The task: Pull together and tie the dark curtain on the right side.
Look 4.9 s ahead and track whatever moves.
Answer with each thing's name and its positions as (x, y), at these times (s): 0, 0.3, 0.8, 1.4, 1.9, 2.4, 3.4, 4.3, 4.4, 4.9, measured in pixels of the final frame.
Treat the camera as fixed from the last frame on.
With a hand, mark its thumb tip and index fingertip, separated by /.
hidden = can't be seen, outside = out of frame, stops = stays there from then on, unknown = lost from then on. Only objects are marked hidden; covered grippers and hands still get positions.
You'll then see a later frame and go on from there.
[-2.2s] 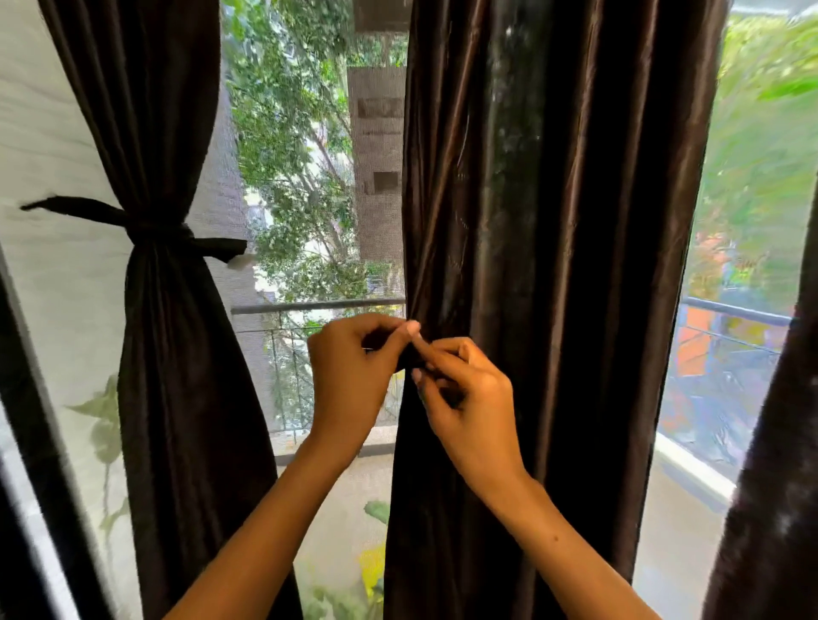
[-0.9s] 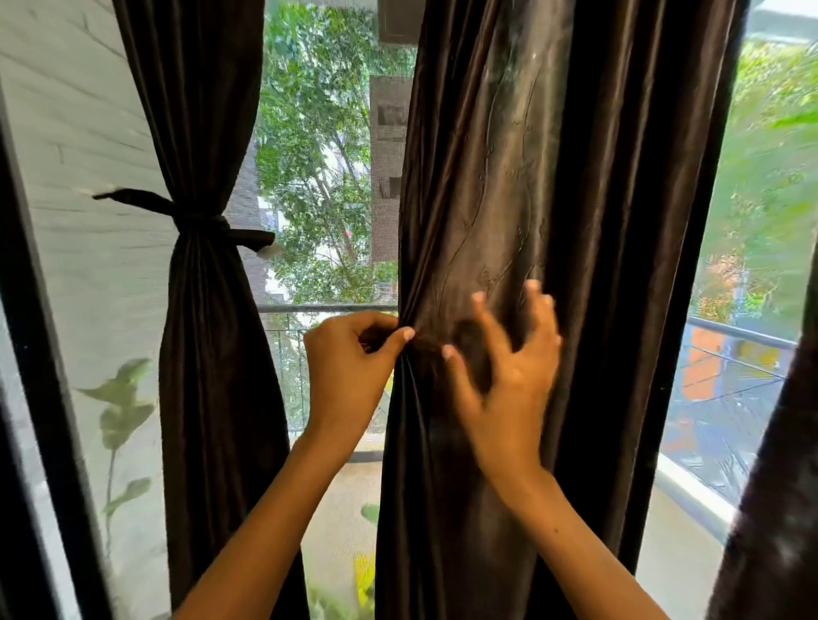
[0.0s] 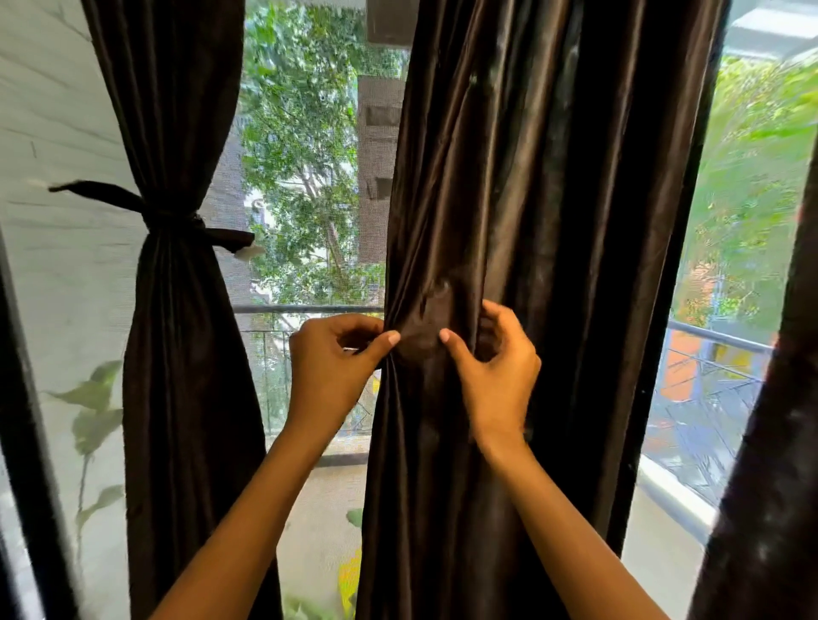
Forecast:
dark brown curtain: (530, 307) (534, 303) (537, 302) (555, 297) (554, 294) (548, 288) (546, 289) (567, 313) (566, 316) (569, 305)
left hand: (396, 333)/(388, 328) (405, 337)/(402, 331) (413, 332)/(410, 330) (437, 342)/(432, 340) (435, 335)/(428, 331) (432, 335)/(428, 334) (438, 334)/(433, 335) (468, 342)/(467, 343) (471, 341)/(470, 342) (461, 339)/(456, 335)
right hand: (444, 329)/(474, 301) (450, 398)/(430, 326) (418, 389)/(417, 338) (477, 395)/(463, 325) (456, 369)/(470, 316) (480, 343)/(492, 313) (436, 395)/(423, 334) (495, 419)/(465, 337) (496, 421)/(469, 337) (499, 327)/(585, 303)

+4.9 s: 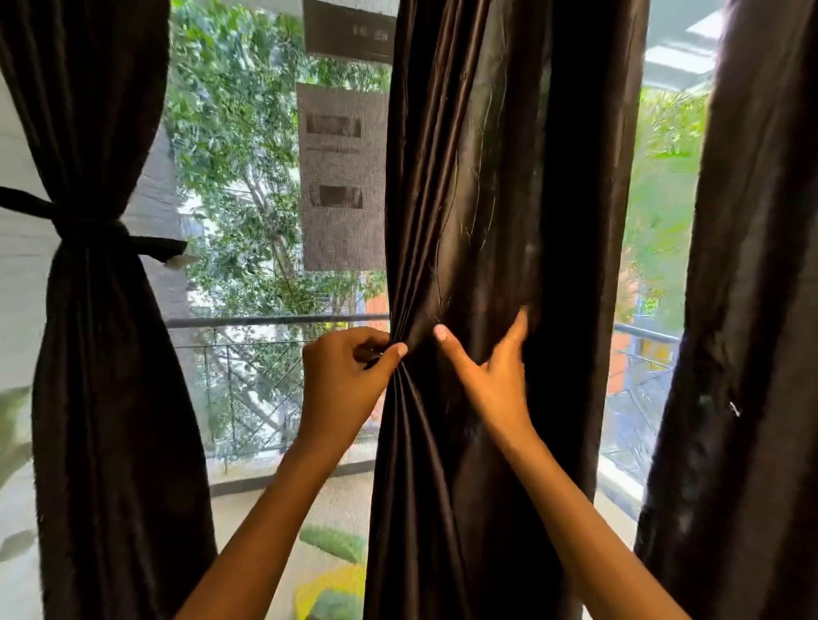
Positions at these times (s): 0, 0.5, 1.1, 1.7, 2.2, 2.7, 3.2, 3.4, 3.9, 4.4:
dark brown curtain: (501, 307) (495, 298) (490, 305) (458, 286) (485, 285) (479, 283) (449, 283) (452, 281) (461, 304) (453, 301)
left hand: (403, 343)/(398, 340) (402, 349)/(402, 344) (415, 342)/(408, 343) (404, 343)/(397, 346) (422, 343)/(420, 345) (422, 342)/(412, 340) (423, 344)/(414, 343) (425, 348)/(418, 345) (437, 347)/(435, 345) (423, 345)/(421, 343)
right hand: (438, 330)/(517, 305) (455, 378)/(440, 336) (414, 409)/(399, 368) (449, 347)/(449, 329) (439, 376)/(424, 313) (460, 322)/(469, 286) (448, 288)/(458, 271) (479, 333)/(458, 299) (442, 402)/(444, 343) (464, 309)/(495, 275)

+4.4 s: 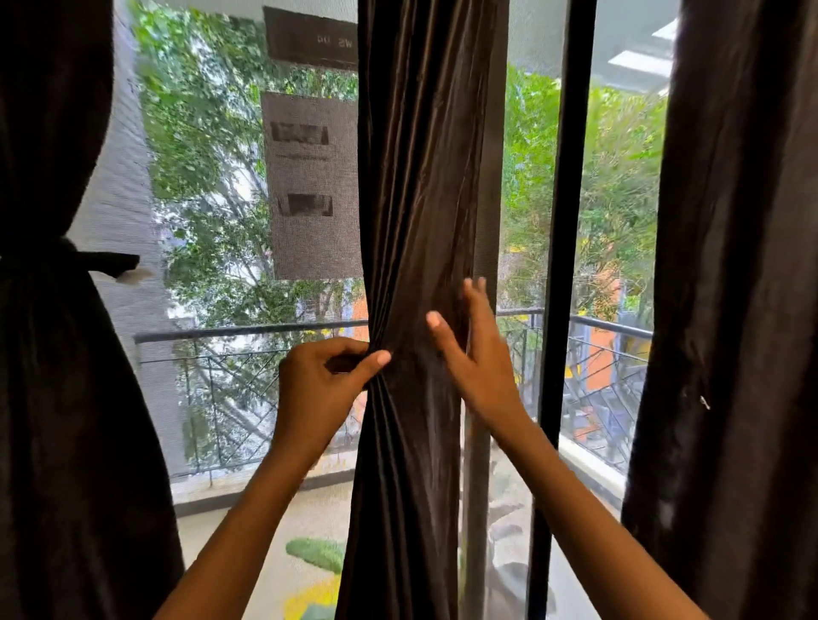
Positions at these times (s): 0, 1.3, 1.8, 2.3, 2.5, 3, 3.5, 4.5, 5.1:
dark brown curtain: (417, 307) (398, 320) (406, 297) (449, 293) (468, 304) (488, 307) (477, 298) (466, 280) (459, 281)
dark tieback strap with white ends: hidden (352, 478) (345, 453) (387, 439) (535, 393) (489, 362) (486, 359) (480, 335) (474, 340)
left hand: (386, 352)/(383, 351) (407, 361)/(397, 349) (384, 365)/(383, 355) (423, 379)/(419, 357) (433, 371)/(414, 355) (469, 359)/(463, 371) (451, 351)/(449, 344) (459, 344)/(451, 333) (456, 347)/(459, 332)
right hand: (427, 314)/(460, 279) (412, 428)/(383, 362) (432, 368)/(435, 353) (454, 374)/(470, 375) (481, 370)/(495, 371) (494, 378)/(475, 344) (477, 392)/(467, 345) (467, 357)/(466, 310) (459, 353)/(465, 324)

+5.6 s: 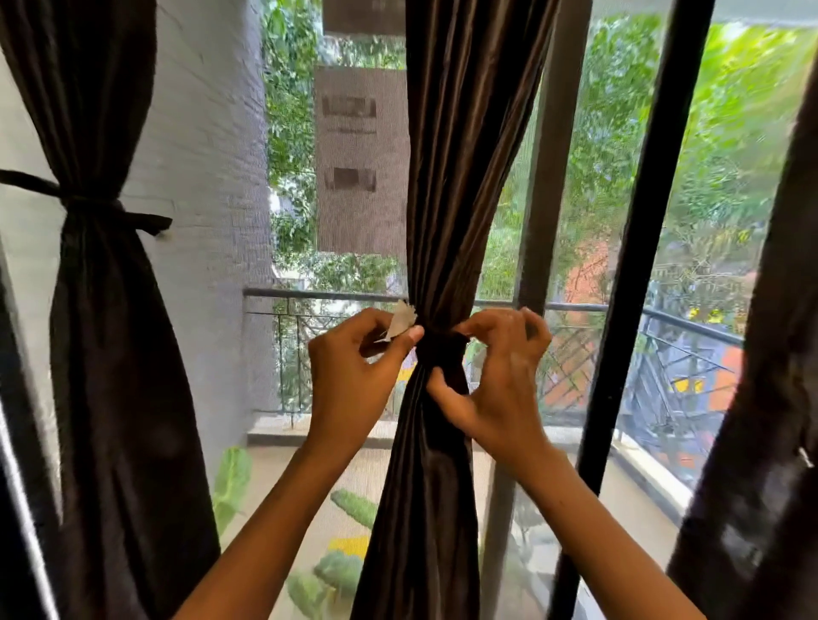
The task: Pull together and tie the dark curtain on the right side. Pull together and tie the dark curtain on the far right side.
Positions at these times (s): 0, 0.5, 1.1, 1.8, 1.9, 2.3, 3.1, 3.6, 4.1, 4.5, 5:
dark brown curtain: (442, 288) (440, 289) (436, 286) (413, 280) (403, 280) outside stops
dark brown curtain: (772, 396) (772, 396) (772, 396) (772, 396) (772, 396) (772, 396) (772, 396) outside outside outside outside
dark tieback strap with white ends: (437, 345) (431, 336) (425, 334) (400, 327) (392, 326) (440, 340) hidden hidden hidden hidden hidden
left hand: (418, 325)/(405, 338) (413, 321)/(403, 341) (407, 318)/(406, 318) (363, 310)/(363, 304) (351, 312)/(352, 309) (404, 297)/(404, 250) outside outside outside outside outside
right hand: (437, 359)/(463, 327) (464, 333)/(456, 341) (445, 341)/(450, 321) (473, 352)/(468, 353) (467, 348)/(464, 351) (517, 333)/(495, 315) outside outside outside outside outside

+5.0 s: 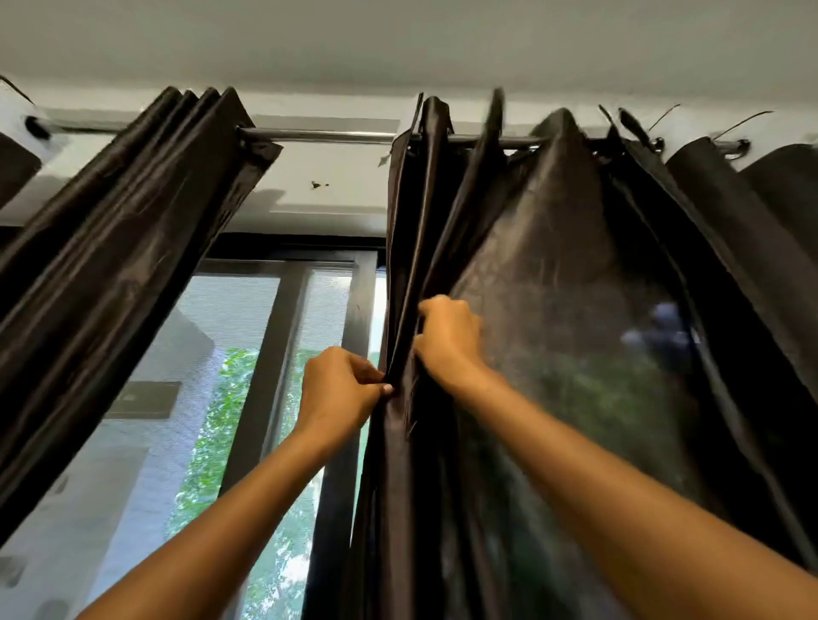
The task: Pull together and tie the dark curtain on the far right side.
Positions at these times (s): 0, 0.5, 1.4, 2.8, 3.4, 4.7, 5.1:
dark brown curtain: (550, 364) (562, 353) (485, 345) (469, 326) (340, 339) outside outside
left hand: (391, 384)/(384, 376) (424, 346)/(414, 315) (394, 333)/(393, 314) (392, 294)/(392, 277) (311, 309)/(321, 289) outside outside
right hand: (432, 330)/(423, 325) (452, 279)/(479, 308) (406, 266)/(398, 256) (535, 270)/(538, 270) (360, 248)/(359, 248) outside unknown

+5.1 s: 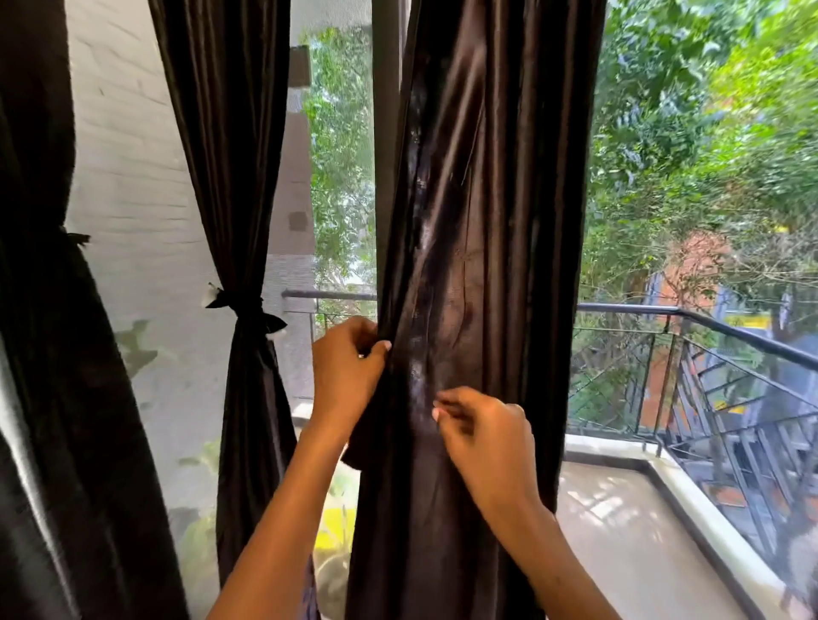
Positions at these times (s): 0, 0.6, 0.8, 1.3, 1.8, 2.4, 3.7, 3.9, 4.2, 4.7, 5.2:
dark brown curtain: (479, 307) (479, 313) (480, 315) (456, 310) (447, 308) (449, 312) (461, 307) (464, 304) (454, 304) (451, 303) (445, 301)
dark tieback strap with white ends: (354, 447) (349, 405) (355, 404) (361, 413) (348, 405) (335, 397) hidden hidden hidden (349, 401) hidden
left hand: (385, 340)/(384, 336) (387, 346)/(385, 338) (394, 343)/(397, 334) (402, 339)/(394, 327) (377, 336)/(375, 325) (371, 339)/(363, 327) (389, 331)/(388, 327) (393, 332)/(393, 328) (389, 335)/(388, 329) (379, 332)/(378, 325) (376, 338)/(382, 333)
right hand: (434, 410)/(434, 395) (415, 342)/(503, 321) (434, 353)/(456, 325) (396, 376)/(402, 336) (398, 372)/(398, 331) (404, 330)/(479, 311) (423, 331)/(513, 301) (418, 342)/(466, 306) (426, 364)/(426, 322) (403, 325)/(477, 296) (411, 369)/(406, 322)

